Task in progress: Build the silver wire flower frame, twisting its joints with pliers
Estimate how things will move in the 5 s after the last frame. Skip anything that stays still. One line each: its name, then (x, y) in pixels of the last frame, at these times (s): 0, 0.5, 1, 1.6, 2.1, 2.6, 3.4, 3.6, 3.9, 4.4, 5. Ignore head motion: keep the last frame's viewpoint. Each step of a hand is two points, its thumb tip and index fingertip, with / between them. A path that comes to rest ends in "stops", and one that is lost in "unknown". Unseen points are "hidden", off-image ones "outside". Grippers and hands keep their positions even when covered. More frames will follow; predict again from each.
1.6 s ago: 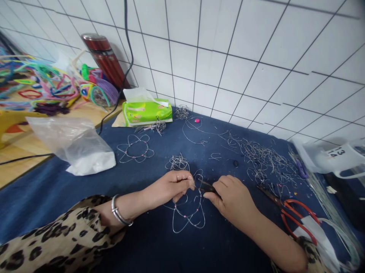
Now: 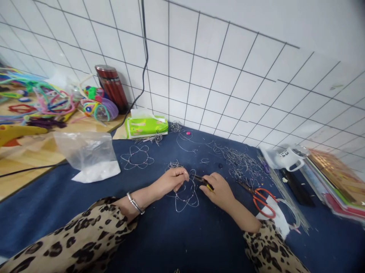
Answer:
right hand: (202, 187)/(203, 179) (202, 189)/(203, 181) (204, 187)/(204, 180) (205, 187)/(204, 179) (205, 187)/(204, 179) (204, 187)/(204, 179) (204, 188)/(206, 184) (204, 189)/(207, 187) stops

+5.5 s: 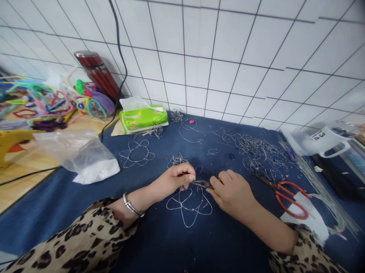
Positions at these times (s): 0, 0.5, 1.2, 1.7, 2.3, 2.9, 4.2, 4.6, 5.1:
silver wire flower frame: (190, 199) (190, 199) (191, 198) (193, 193) (192, 193) (192, 196) (188, 194) (189, 192) (190, 191)
pliers with yellow and black handles: (208, 185) (208, 186) (209, 185) (210, 184) (211, 183) (212, 180) (211, 181) (210, 182) (219, 173)
left hand: (195, 176)/(193, 180) (195, 177)/(192, 181) (195, 175)/(194, 180) (195, 173)/(195, 174) (195, 175)/(194, 174) (194, 178)/(196, 178) (194, 174)/(194, 179) (193, 174)/(195, 175) (193, 174)/(194, 171)
right hand: (211, 189)/(213, 183) (211, 189)/(214, 185) (210, 189)/(214, 188) (209, 188)/(213, 188) (209, 187)/(213, 186) (211, 184)/(212, 181) (212, 186)/(211, 180) (212, 186)/(213, 181) (218, 177)/(218, 172)

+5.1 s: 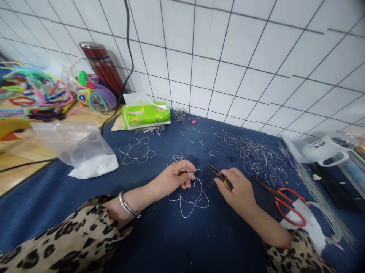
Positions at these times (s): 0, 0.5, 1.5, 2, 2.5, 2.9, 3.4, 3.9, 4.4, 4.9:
silver wire flower frame: (190, 193) (189, 198) (190, 198) (190, 199) (192, 199) (191, 200) (192, 200) (193, 200) (195, 196) (197, 192)
pliers with yellow and black handles: (221, 176) (210, 184) (211, 185) (211, 185) (211, 183) (211, 184) (211, 185) (212, 184) stops
right hand: (219, 180)/(219, 175) (213, 187)/(214, 182) (215, 187)/(214, 180) (216, 186)/(214, 179) (215, 187)/(215, 178) (216, 187)/(215, 178) (217, 186)/(214, 179) (217, 186)/(215, 178) stops

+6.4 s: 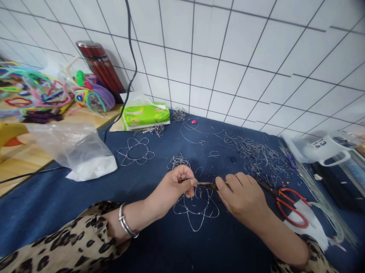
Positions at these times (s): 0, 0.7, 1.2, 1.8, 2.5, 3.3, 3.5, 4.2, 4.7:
right hand: (223, 188)/(218, 179) (223, 187)/(217, 179) (223, 189)/(215, 180) (224, 189)/(216, 180) (224, 189)/(214, 179) (220, 188)/(216, 183) (219, 192)/(215, 190) (220, 188)/(217, 182) (221, 189)/(218, 181)

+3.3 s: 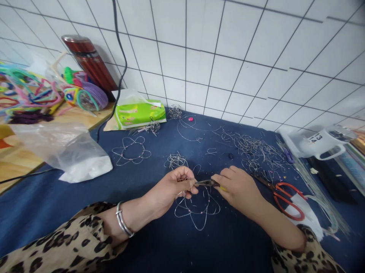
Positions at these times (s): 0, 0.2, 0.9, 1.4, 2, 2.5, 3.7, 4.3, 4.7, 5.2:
silver wire flower frame: (197, 201) (199, 203) (195, 200) (194, 197) (194, 199) (193, 201) (190, 203) (191, 206) stops

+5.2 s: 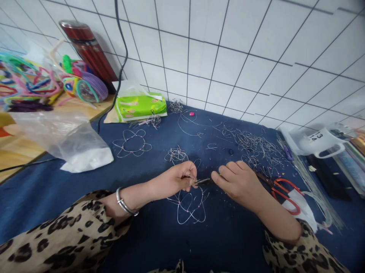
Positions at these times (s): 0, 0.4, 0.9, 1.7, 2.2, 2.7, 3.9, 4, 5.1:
right hand: (220, 178)/(214, 175) (219, 179)/(215, 176) (217, 180)/(213, 178) (216, 181)/(211, 177) (213, 188)/(212, 187) (215, 186)/(212, 182) (215, 185)/(211, 180) (216, 184)/(211, 179) (217, 182)/(211, 178)

